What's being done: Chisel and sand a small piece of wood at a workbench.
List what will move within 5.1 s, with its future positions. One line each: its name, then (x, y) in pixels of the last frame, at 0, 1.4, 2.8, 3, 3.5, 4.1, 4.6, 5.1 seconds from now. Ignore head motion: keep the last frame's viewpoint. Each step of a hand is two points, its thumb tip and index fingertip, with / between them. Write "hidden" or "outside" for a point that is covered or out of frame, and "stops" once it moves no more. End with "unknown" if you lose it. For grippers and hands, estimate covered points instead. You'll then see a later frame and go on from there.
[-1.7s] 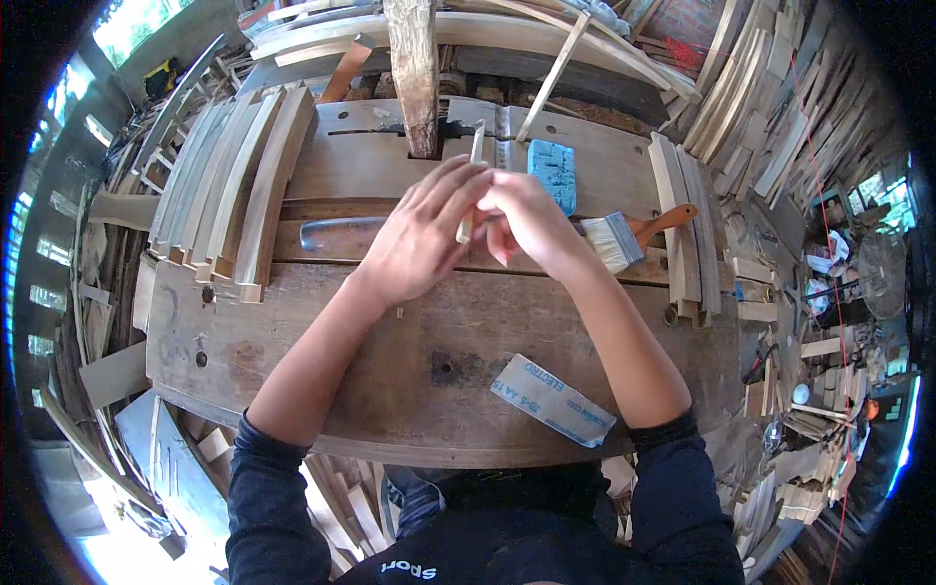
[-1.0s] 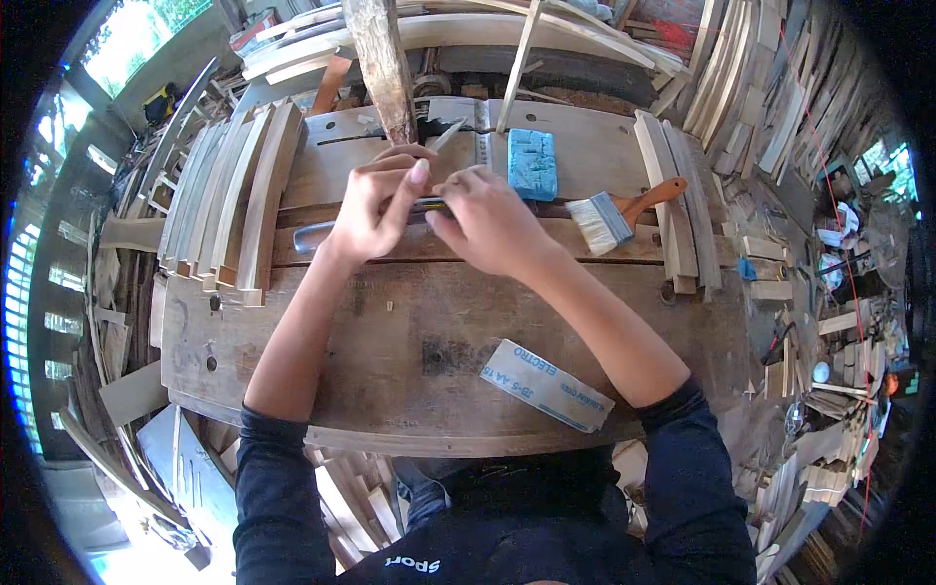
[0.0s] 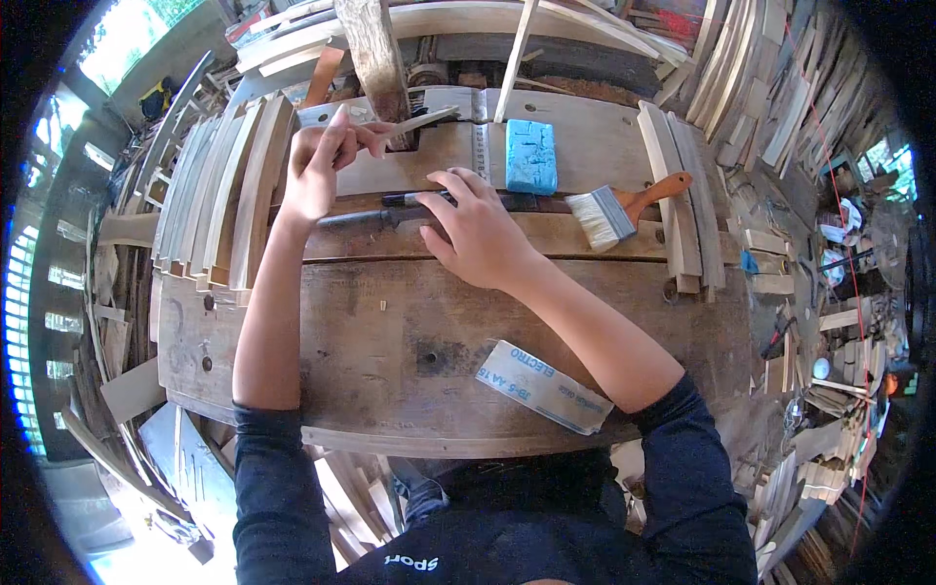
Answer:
thin wooden stick: (392, 132) (432, 139) (557, 182) (557, 198) (574, 201) (372, 209) (370, 193) (367, 219)
strip of sandpaper: (544, 388) (544, 388) (544, 388) (544, 388) (544, 388) (544, 388) (525, 339) (505, 220)
left hand: (339, 110)/(335, 169) (437, 167)/(444, 173) (492, 268)/(480, 256) (510, 292)/(493, 285) (445, 200)/(445, 176) (365, 150)/(386, 156) (341, 146)/(358, 157) (349, 155)/(375, 148)
right hand: (428, 230)/(427, 197) (451, 196)/(460, 136) (607, 56)/(584, 86) (594, 59)/(584, 96) (600, 56)/(591, 99) (601, 250)/(616, 212) (537, 362)/(540, 336) (516, 230)/(520, 217)

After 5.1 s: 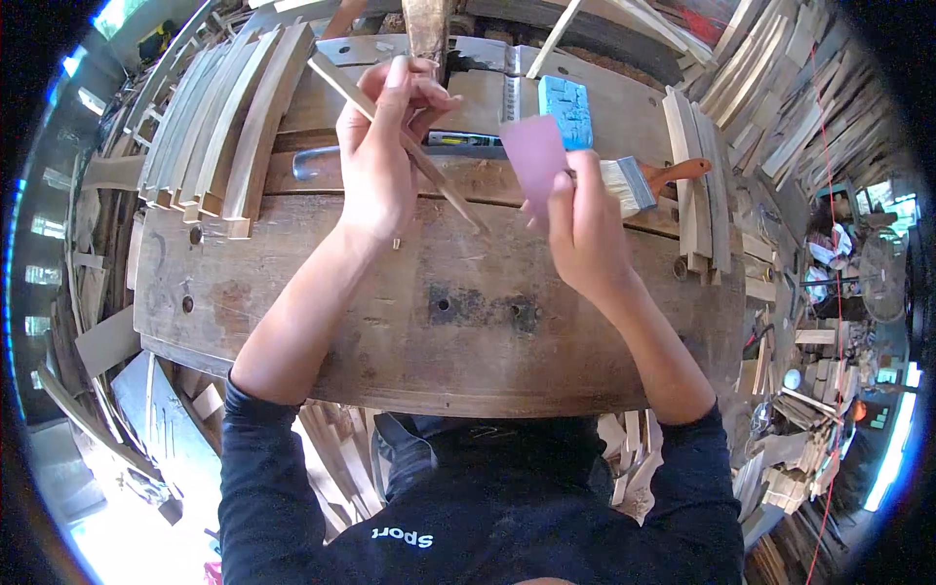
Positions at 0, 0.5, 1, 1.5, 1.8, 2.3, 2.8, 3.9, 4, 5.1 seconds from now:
thin wooden stick: (402, 142) (403, 147) (399, 164) (407, 153) (424, 152) (410, 142) (417, 162) (398, 148) stops
strip of sandpaper: (538, 170) (467, 207) (473, 211) (468, 209) (476, 197) (479, 193) (498, 199) (482, 190) (493, 188) (476, 167)
left hand: (396, 71)/(424, 70) (332, 91)/(398, 148) (308, 122)/(395, 171) (327, 128)/(398, 144) (414, 144)/(427, 155) (433, 125)/(437, 151) (456, 144)/(442, 152) (419, 116)/(406, 143) (415, 106)/(400, 137) (391, 106)/(394, 132)
right hand: (551, 181)/(556, 168) (498, 230)/(483, 180) (506, 275)/(493, 202) (496, 279)/(487, 199) (496, 263)/(497, 185) (506, 256)/(484, 185) (511, 239)/(489, 185) (496, 227)/(494, 178) (505, 209)/(509, 173) (487, 177)/(492, 175)

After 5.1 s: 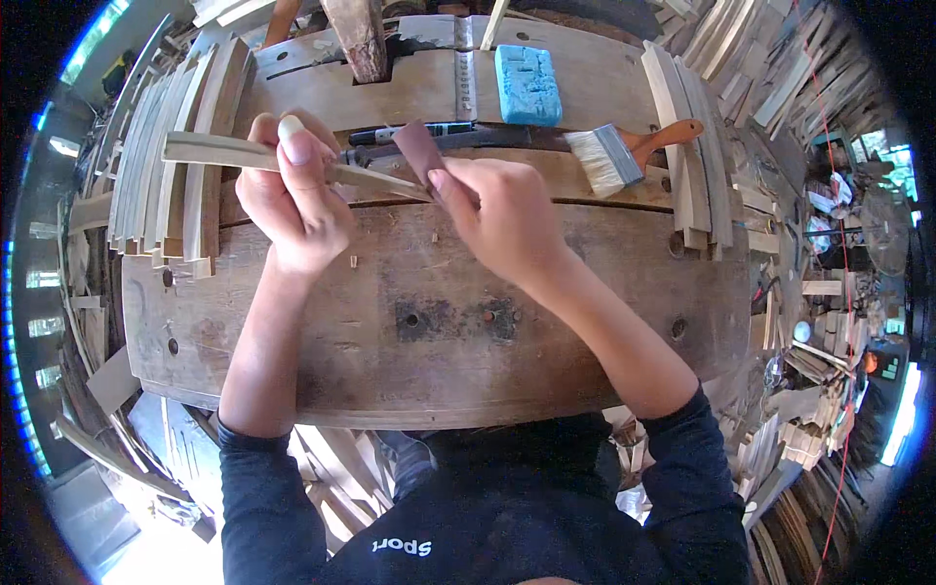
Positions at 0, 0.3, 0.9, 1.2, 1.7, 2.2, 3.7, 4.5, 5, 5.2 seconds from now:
thin wooden stick: (314, 167) (316, 160) (312, 165) (319, 167) (324, 166) (321, 175) (362, 139) (384, 138) (392, 132) (422, 151)
strip of sandpaper: (427, 164) (424, 162) (428, 154) (440, 155) (438, 155) (424, 166) (482, 134) (488, 145) (444, 165) (467, 155)
left hand: (292, 132)/(314, 152) (293, 141)/(325, 140) (333, 111)/(327, 159) (311, 121)/(324, 160) (313, 136)/(336, 155) (325, 139)/(336, 166) (359, 105)/(368, 103) (383, 130)/(391, 121) (379, 118)/(383, 82) (410, 124)/(432, 105)
right hand: (439, 175)/(447, 169) (440, 173)/(451, 173) (440, 171)/(443, 159) (443, 165)/(448, 168) (442, 176)/(445, 174) (441, 175)/(444, 180) (491, 149)/(494, 154) (494, 145)/(501, 153) (461, 180)/(461, 154) (478, 163)/(473, 135)

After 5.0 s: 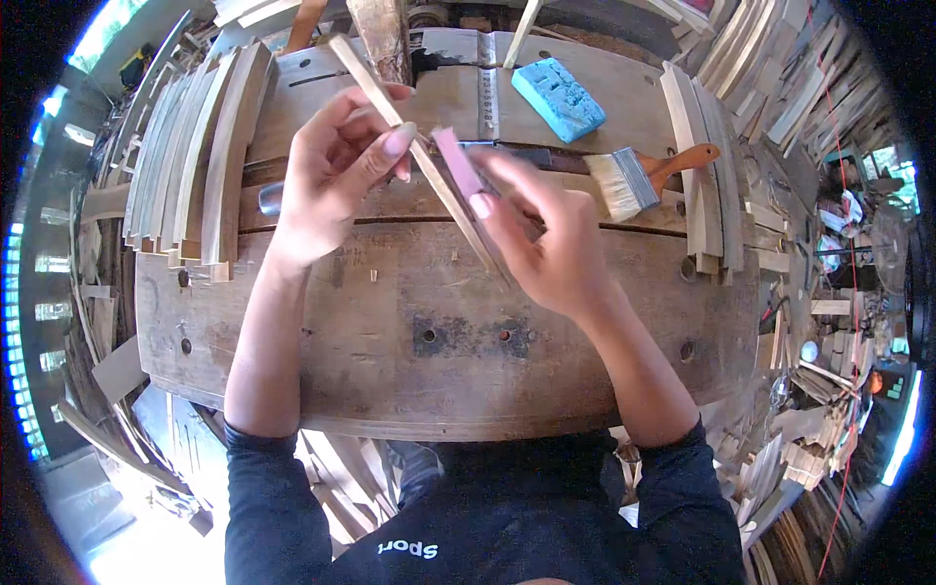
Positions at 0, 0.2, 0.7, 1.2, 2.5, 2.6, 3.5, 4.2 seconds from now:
thin wooden stick: (417, 151) (445, 171) (532, 175) (520, 165) (575, 241) (588, 257) (560, 306) (545, 303)
strip of sandpaper: (467, 186) (490, 179) (508, 152) (479, 197) (458, 141) (530, 224) (547, 248) hidden
left hand: (405, 137)/(409, 99) (435, 144)/(456, 125) (410, 129)/(473, 127) (466, 166)/(470, 147) (455, 193)/(447, 188) (487, 254)/(481, 235) (524, 295)/(518, 282) (479, 255)/(463, 244)
right hand: (483, 202)/(483, 175) (501, 187)/(496, 157) (514, 168)/(516, 150) (518, 186)/(551, 118) (626, 233)/(601, 231) (618, 248)/(595, 245) (583, 349)/(577, 315) (558, 386)/(570, 340)

